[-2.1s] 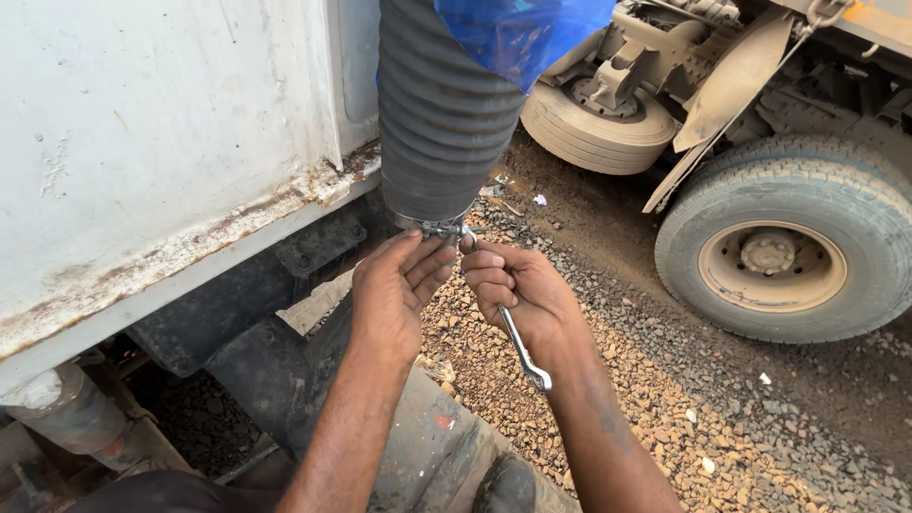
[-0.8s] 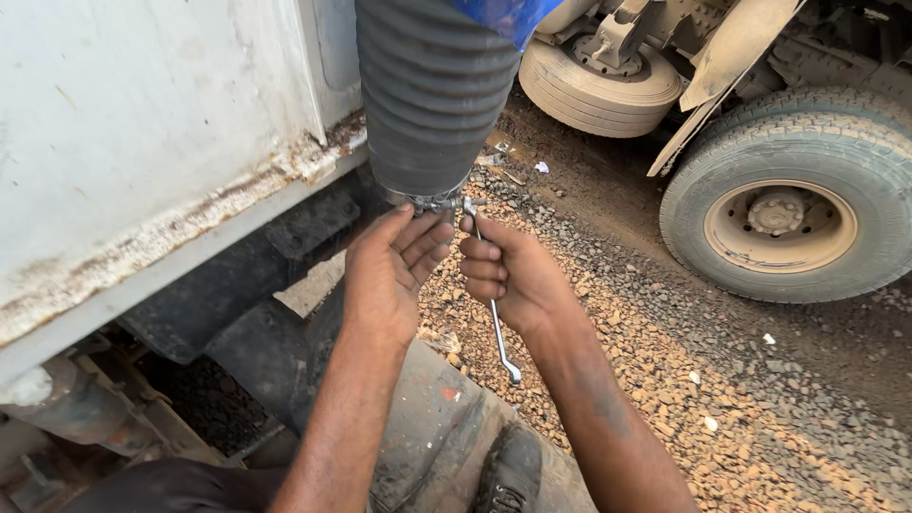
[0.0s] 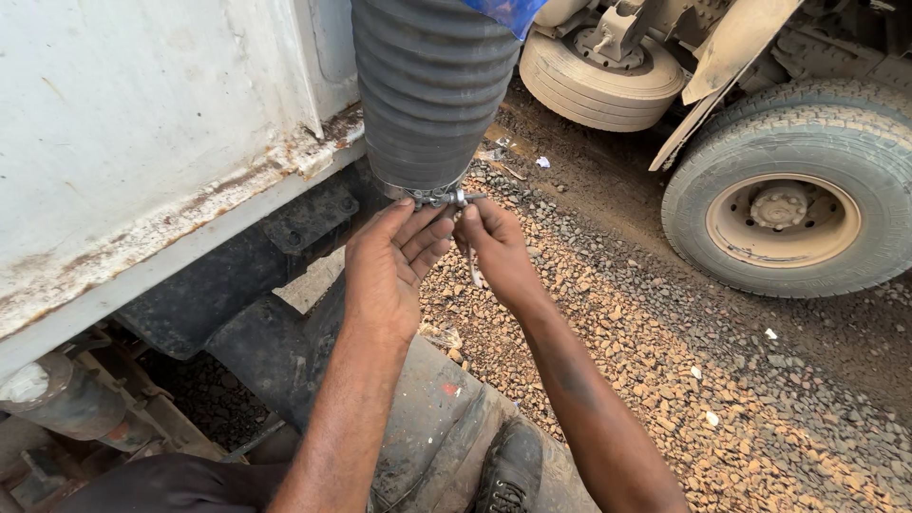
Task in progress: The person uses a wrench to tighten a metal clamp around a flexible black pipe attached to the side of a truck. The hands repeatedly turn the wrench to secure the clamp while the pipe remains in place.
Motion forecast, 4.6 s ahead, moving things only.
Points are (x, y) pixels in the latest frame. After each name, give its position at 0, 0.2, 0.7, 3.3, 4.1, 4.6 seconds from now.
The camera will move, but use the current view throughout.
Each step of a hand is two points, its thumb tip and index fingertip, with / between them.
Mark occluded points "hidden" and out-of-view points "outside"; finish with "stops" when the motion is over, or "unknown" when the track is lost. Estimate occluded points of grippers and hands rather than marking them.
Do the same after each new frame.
silver ring wrench: (469, 245) (495, 288) (475, 265) (536, 306) (523, 252) (492, 246)
left hand: (402, 204)/(417, 200) (400, 204)/(415, 204) (397, 205)/(414, 202) outside (485, 227)/(502, 253) (454, 211)/(462, 223)
right hand: (465, 206)/(453, 224) (478, 210)/(470, 221) (474, 207)/(455, 230) (512, 232)/(504, 242) (526, 245)/(510, 248) (491, 224)/(478, 230)

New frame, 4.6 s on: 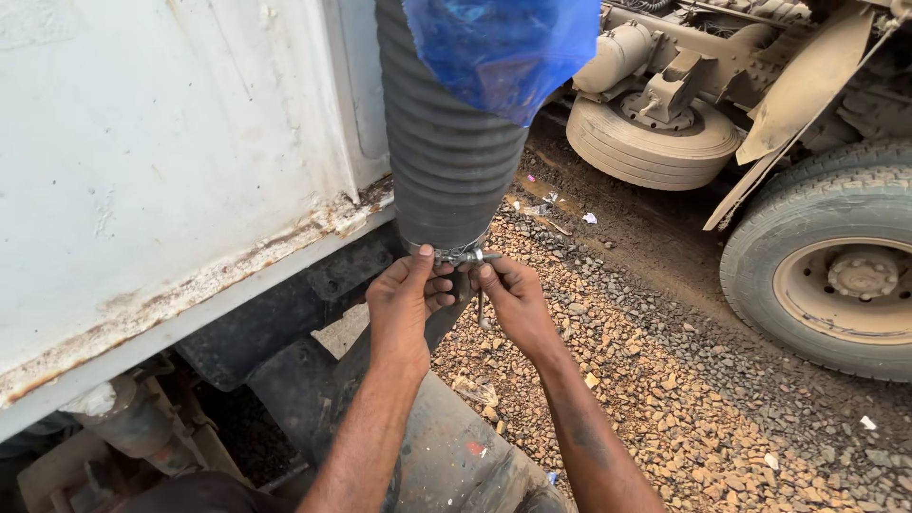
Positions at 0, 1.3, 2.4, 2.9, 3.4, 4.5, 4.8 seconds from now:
silver ring wrench: (480, 292) (471, 292) (471, 315) (462, 291) (472, 344) (479, 348) (461, 292)
left hand: (426, 251)/(438, 264) (418, 272)/(418, 272) (412, 272)/(417, 269) (408, 269)/(415, 267) (394, 268)/(410, 267) stops
right hand: (478, 267)/(466, 275) (470, 274)/(461, 288) (471, 273)/(453, 291) (462, 270)/(449, 284) (473, 277)/(450, 294) (478, 278)/(461, 293) (461, 271)/(448, 286)

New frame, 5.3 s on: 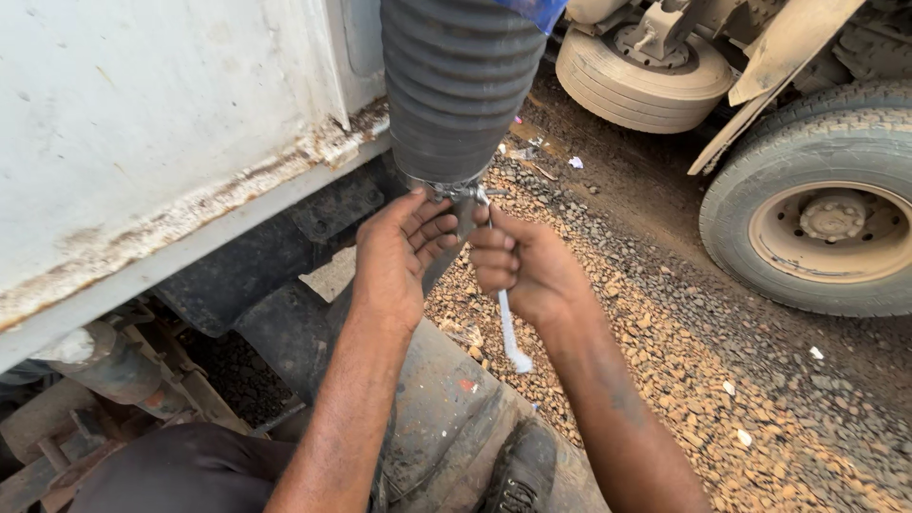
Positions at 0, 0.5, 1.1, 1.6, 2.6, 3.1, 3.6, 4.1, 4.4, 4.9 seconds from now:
silver ring wrench: (502, 285) (490, 249) (503, 287) (485, 246) (500, 287) (496, 269) (477, 223) (499, 288) (489, 259) (469, 248)
right hand: (492, 205)/(481, 218) (491, 205)/(467, 223) (495, 214)/(477, 220) (485, 210)/(465, 217) (489, 213)/(477, 221) (488, 209)/(472, 231) (476, 201)/(464, 215) (496, 204)/(483, 217) (490, 204)/(470, 228) (476, 203)/(460, 222)

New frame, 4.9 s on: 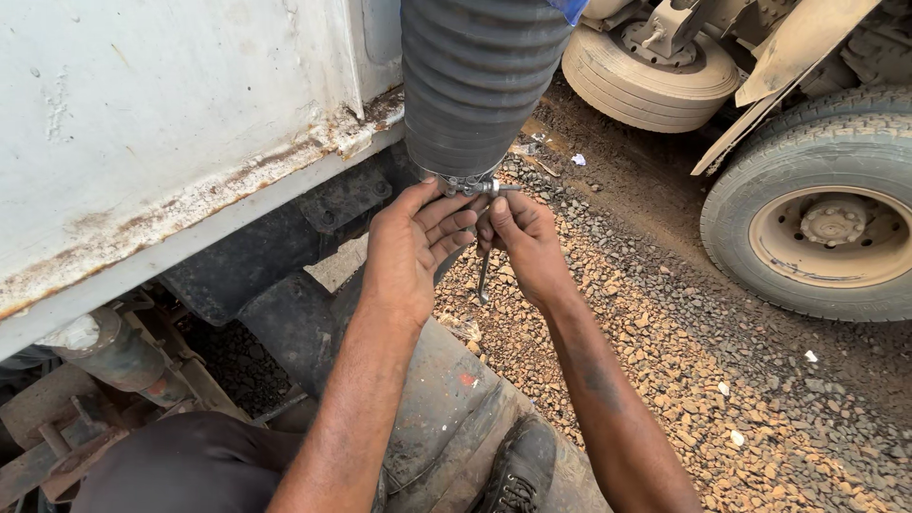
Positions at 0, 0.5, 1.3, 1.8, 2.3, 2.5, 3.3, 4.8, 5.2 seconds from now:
silver ring wrench: (487, 245) (517, 286) (486, 222) (508, 287) (503, 270) (495, 227) (505, 261) (501, 276) (497, 229)

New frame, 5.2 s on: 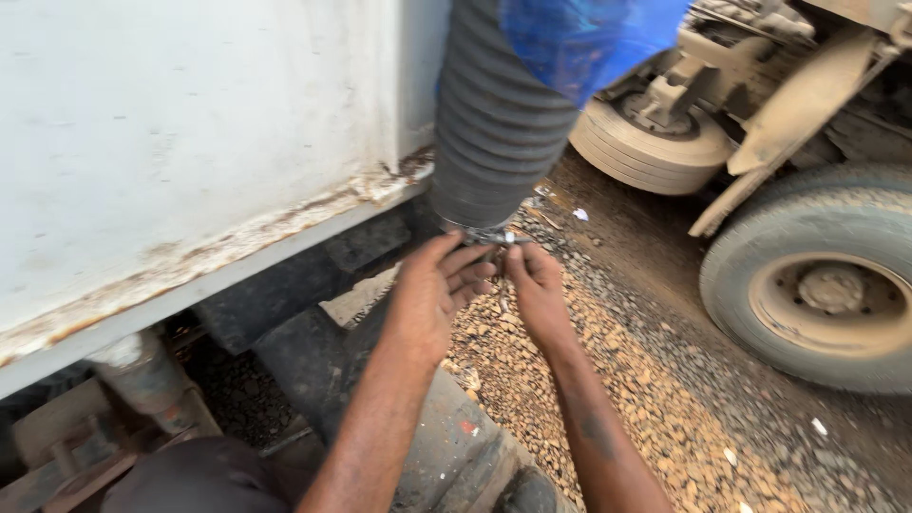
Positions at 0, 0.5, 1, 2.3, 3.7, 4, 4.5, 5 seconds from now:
silver ring wrench: (507, 274) (498, 278) (533, 320) (516, 299) (517, 263) (515, 282) (535, 328) (516, 280)
left hand: (451, 237)/(469, 237) (466, 208)/(478, 217) (450, 228)/(469, 228) (455, 230)/(472, 231) (463, 231)/(477, 232) (460, 237)/(472, 236) (464, 236)/(482, 235) (463, 234)/(485, 238)
right hand: (514, 250)/(501, 268) (514, 232)/(497, 239) (528, 251)/(524, 259) (523, 247)/(505, 262) (517, 245)/(508, 256) (515, 249)/(503, 264) (539, 255)/(528, 264) (523, 245)/(508, 267)

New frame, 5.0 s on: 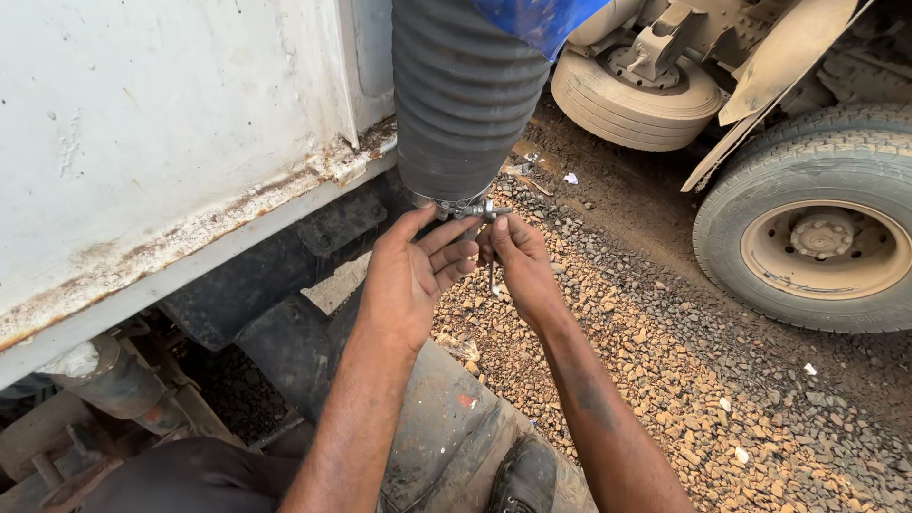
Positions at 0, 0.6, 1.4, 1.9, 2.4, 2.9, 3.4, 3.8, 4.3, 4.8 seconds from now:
silver ring wrench: (492, 254) (489, 285) (484, 247) (482, 258) (500, 307) (492, 273) (483, 240) (482, 262) (505, 308) (481, 242)

